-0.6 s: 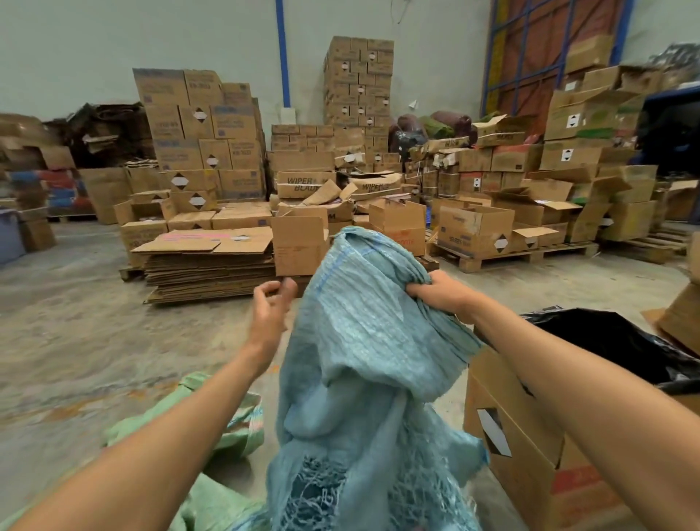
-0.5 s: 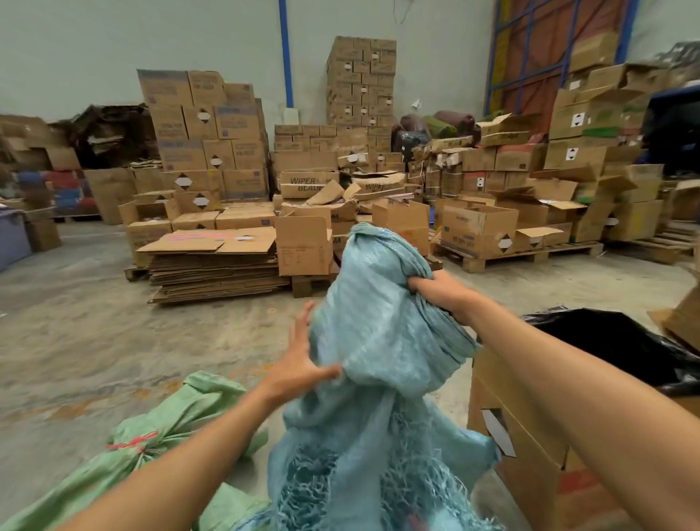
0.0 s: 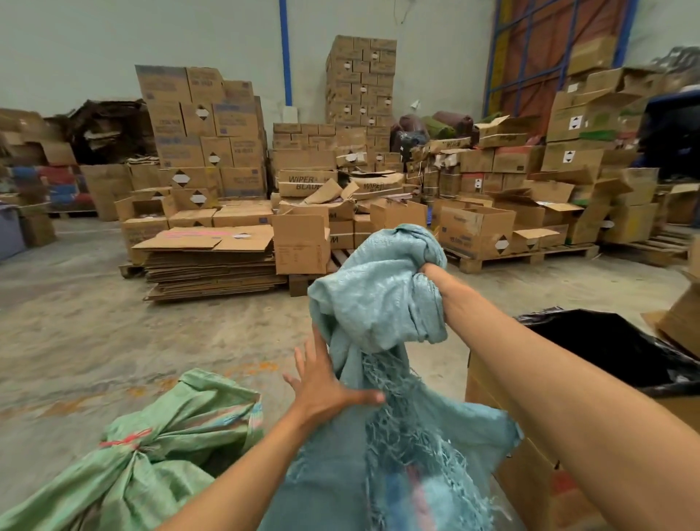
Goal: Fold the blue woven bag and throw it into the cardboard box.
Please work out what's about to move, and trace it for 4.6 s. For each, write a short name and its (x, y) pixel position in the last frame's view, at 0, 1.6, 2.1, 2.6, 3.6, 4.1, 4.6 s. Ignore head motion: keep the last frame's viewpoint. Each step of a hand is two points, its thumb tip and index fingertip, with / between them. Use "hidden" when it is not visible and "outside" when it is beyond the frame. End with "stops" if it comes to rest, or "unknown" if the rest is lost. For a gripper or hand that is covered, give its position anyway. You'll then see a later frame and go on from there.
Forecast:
blue woven bag: (385, 378) (358, 430) (364, 410) (357, 377) (405, 358) (460, 359) (543, 346)
left hand: (387, 396)/(319, 318) (373, 360)/(369, 368) (338, 353)/(340, 399) (323, 365)/(327, 378) (355, 341)/(336, 332) (441, 334)/(448, 348) (526, 325)/(513, 340)
right hand: (405, 266)/(398, 280) (365, 389)/(365, 369) (415, 341)/(408, 346) (376, 362)/(365, 381) (466, 372)/(465, 366) unknown

